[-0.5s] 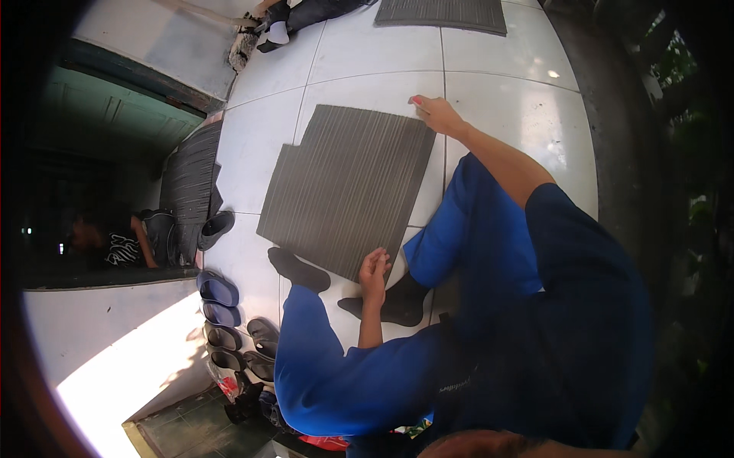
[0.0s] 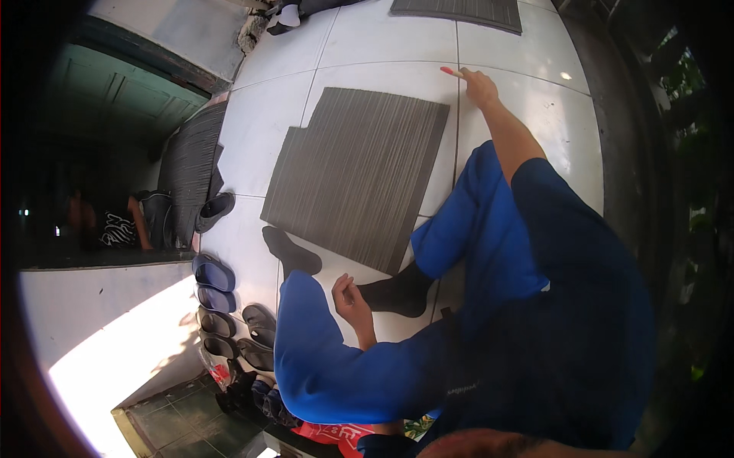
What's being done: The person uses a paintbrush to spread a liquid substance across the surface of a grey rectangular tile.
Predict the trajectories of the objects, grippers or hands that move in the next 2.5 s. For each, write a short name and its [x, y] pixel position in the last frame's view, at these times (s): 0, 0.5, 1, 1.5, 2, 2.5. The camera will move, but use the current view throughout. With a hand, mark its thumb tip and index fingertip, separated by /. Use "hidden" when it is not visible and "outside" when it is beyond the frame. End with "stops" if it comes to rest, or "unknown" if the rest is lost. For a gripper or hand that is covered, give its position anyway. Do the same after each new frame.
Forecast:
paintbrush with red-tipped handle: [455, 73] [402, 203] [393, 181] [403, 107] [404, 106] [387, 171]
left hand: [350, 286]/[348, 280] [268, 393]/[263, 394] [305, 268]/[291, 263] [411, 238]/[371, 225] [411, 245]/[374, 225] [405, 247]/[373, 226]
right hand: [455, 86]/[447, 78] [403, 186]/[387, 188] [397, 183]/[382, 180] [411, 115]/[394, 109] [412, 115]/[394, 109] [389, 173]/[369, 168]

